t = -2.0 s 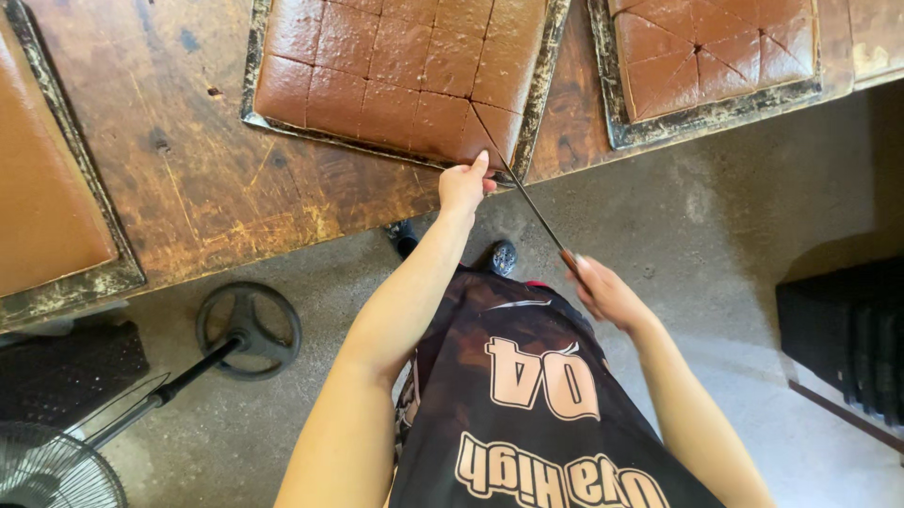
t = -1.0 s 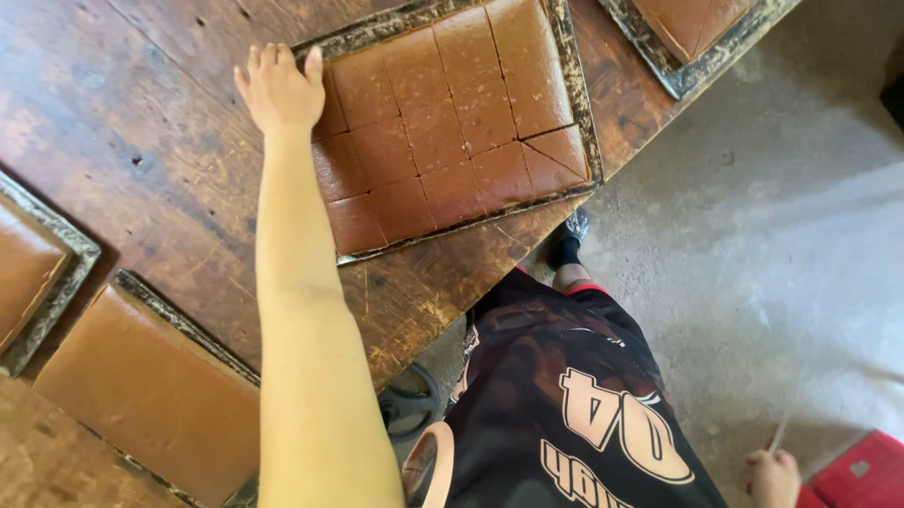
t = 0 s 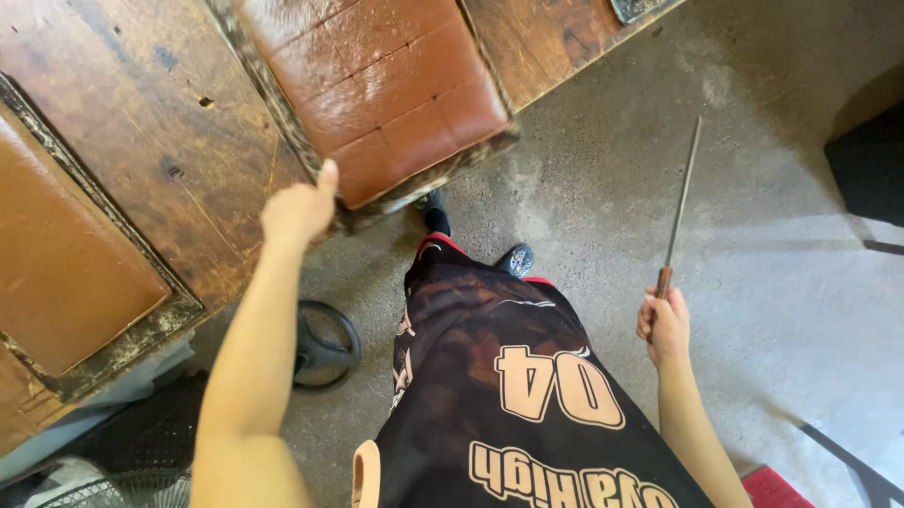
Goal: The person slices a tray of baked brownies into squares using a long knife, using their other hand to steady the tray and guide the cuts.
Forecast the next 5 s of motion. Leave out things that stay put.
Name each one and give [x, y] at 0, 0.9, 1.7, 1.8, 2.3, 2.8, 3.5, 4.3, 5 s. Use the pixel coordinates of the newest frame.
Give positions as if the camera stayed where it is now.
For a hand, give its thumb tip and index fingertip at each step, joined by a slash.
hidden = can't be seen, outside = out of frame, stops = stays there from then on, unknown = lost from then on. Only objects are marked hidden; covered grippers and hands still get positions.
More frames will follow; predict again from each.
long knife with wooden handle: [674, 233] [539, 179] [534, 169] [530, 164] [525, 159] [526, 155] [611, 265] [603, 261] [624, 183]
tray of sliced brownies: [360, 63] [380, 56] stops
left hand: [330, 164]/[309, 201] [461, 216]/[462, 200] [492, 169]/[488, 177] [498, 151]/[500, 168] [495, 131]/[504, 152] [490, 131]/[501, 149] [506, 167]/[509, 184] [329, 245]/[328, 246] [367, 165]/[350, 140]
right hand: [650, 301]/[651, 291] [584, 230]/[562, 249] [588, 222]/[572, 242] [585, 218]/[570, 239] [574, 212]/[561, 235] [578, 211]/[567, 238] [650, 324]/[628, 341] [614, 296]/[623, 301] [578, 239]/[592, 234]

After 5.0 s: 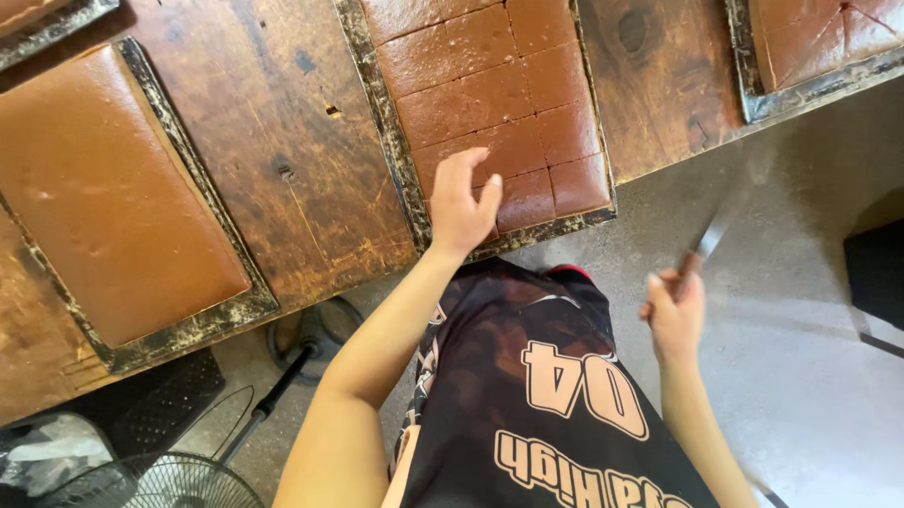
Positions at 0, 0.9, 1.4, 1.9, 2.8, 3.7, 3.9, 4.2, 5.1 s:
long knife with wooden handle: [710, 237] [509, 161] [496, 164] [506, 167] [507, 170] [557, 192] [526, 184] [593, 225] [495, 106]
left hand: [489, 176]/[478, 148] [497, 161]/[460, 145] [452, 160]/[417, 142] [458, 159]/[416, 143] [459, 159]/[418, 140] [532, 202]/[538, 169] [534, 201]/[539, 166] [518, 204]/[523, 166] [489, 144]/[468, 99]
right hand: [654, 279]/[667, 276] [587, 173]/[578, 200] [576, 184]/[576, 208] [582, 191]/[586, 214] [586, 193]/[590, 216] [624, 216]/[624, 240] [590, 204]/[592, 226] [699, 265]/[690, 286] [580, 132]/[579, 163]

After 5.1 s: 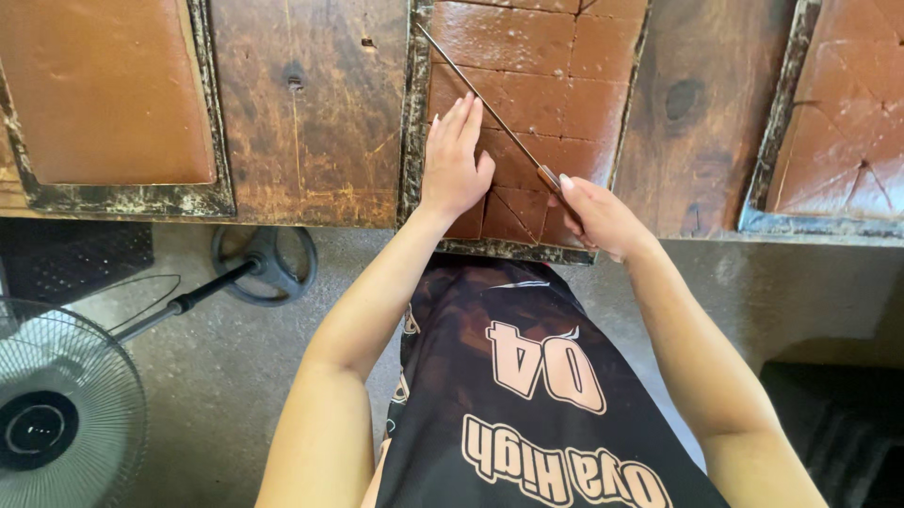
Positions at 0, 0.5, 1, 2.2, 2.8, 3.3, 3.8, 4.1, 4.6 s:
long knife with wooden handle: [499, 120] [502, 120] [522, 132] [540, 160] [576, 210] [580, 228] [608, 275] [651, 324] [560, 112]
left hand: [480, 154]/[476, 100] [488, 153]/[477, 101] [469, 102]/[432, 64] [465, 102]/[430, 65] [460, 102]/[426, 58] [550, 225]/[580, 198] [552, 228]/[584, 197] [554, 234]/[589, 195] [534, 155]/[537, 92]
right hand: [566, 181]/[554, 210] [573, 172]/[562, 200] [587, 183]/[579, 211] [618, 231]/[608, 254] [637, 270]/[624, 291] [638, 286]/[629, 307] [661, 340]/[643, 350] [710, 381]/[685, 394] [637, 186]/[617, 210]

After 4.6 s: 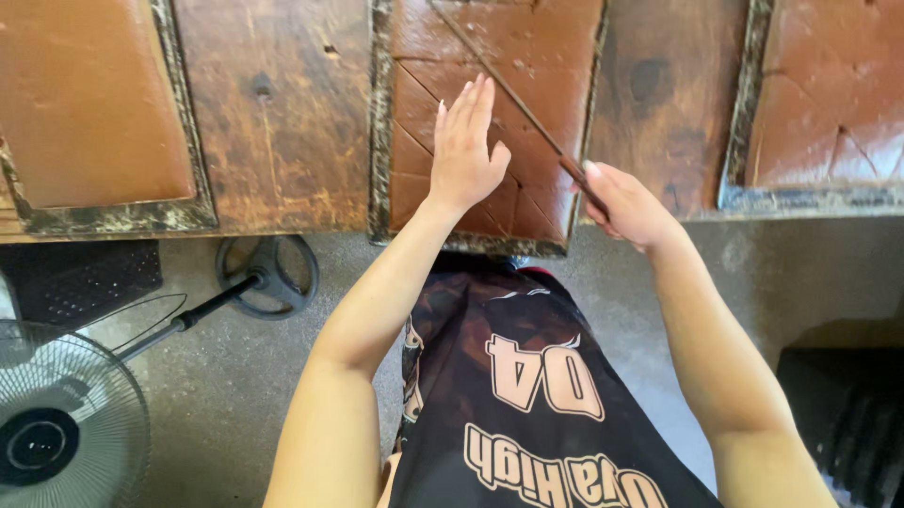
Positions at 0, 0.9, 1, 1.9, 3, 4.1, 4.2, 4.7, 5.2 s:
long knife with wooden handle: [516, 102] [498, 74] [503, 77] [511, 93] [593, 197] [608, 160] [570, 97] [513, 8] outside
left hand: [494, 147]/[489, 83] [461, 71]/[436, 23] [451, 53]/[419, 14] [454, 58]/[421, 18] [493, 101]/[471, 33] [475, 64]/[475, 16] [443, 34]/outside outside outside
right hand: [596, 170]/[581, 196] [568, 123]/[561, 156] [569, 124]/[564, 157] [581, 153]/[575, 179] [647, 242]/[634, 266] [669, 230]/[644, 253] [636, 170]/[615, 198] [586, 71]/[576, 110] [574, 61]/[569, 101]

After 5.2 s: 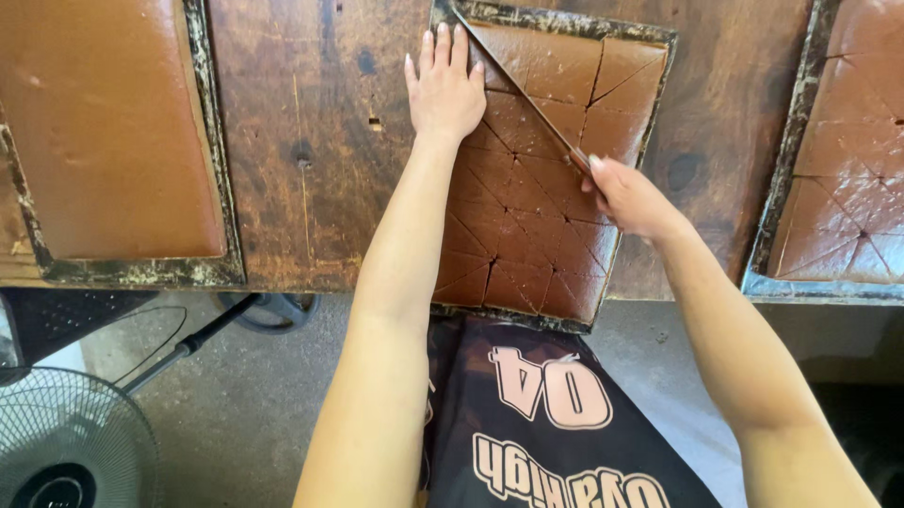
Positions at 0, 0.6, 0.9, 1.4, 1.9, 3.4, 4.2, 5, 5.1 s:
long knife with wooden handle: [527, 97] [551, 127] [556, 138] [624, 225] [632, 231] [619, 124] [613, 128] [630, 158] [625, 151]
left hand: [479, 63]/[455, 21] [480, 68]/[459, 27] [481, 67]/[461, 25] [480, 63]/[460, 21] [507, 93]/[487, 44] [533, 48]/[529, 15] [554, 49]/[535, 20] [581, 76]/[564, 17] [616, 146]/[621, 75]
right hand: [592, 158]/[586, 189] [617, 193]/[613, 222] [635, 230]/[626, 253] [671, 274]/[661, 299] [684, 283]/[672, 307] [678, 191]/[660, 221] [666, 194]/[653, 224] [690, 226]/[680, 254] [678, 211]/[668, 237]

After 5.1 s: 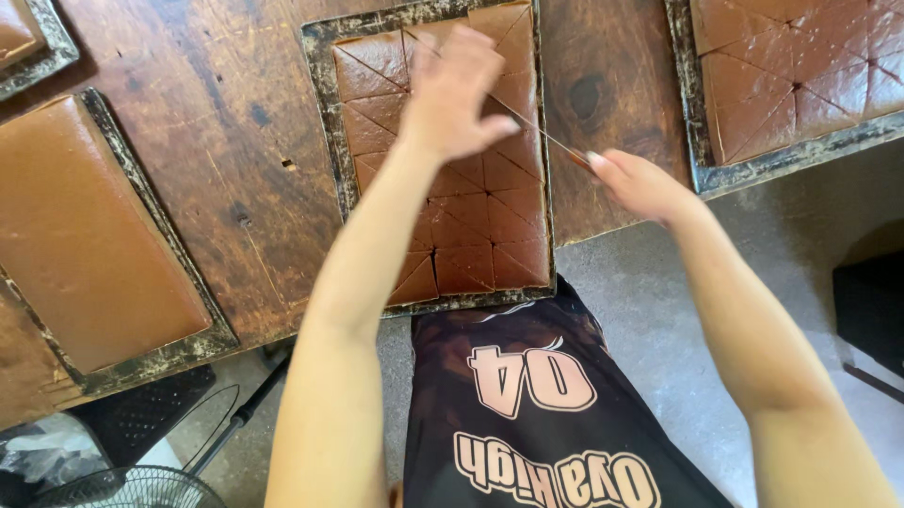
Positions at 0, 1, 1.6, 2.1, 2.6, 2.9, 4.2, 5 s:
long knife with wooden handle: [523, 119] [609, 262] [572, 210] outside [668, 16] [614, 180] [408, 204] [318, 200]
tray of sliced brownies: [446, 158] [446, 158] [465, 157] outside outside outside hidden hidden
tray of uncut brownies: [85, 237] [85, 237] [85, 237] [85, 237] [85, 237] [85, 237] [85, 237] [203, 212]
left hand: [505, 120]/[484, 53] [342, 236]/[323, 230] [361, 249]/[365, 249] outside/[326, 11] outside [421, 92]/[411, 73] outside [91, 252]/[96, 266]
right hand: [590, 157]/[597, 183] [611, 304]/[621, 303] [578, 268]/[586, 261] [580, 5]/[588, 1] [613, 165]/[616, 165] [589, 270]/[601, 267] [381, 309]/[392, 305] [343, 310]/[361, 307]

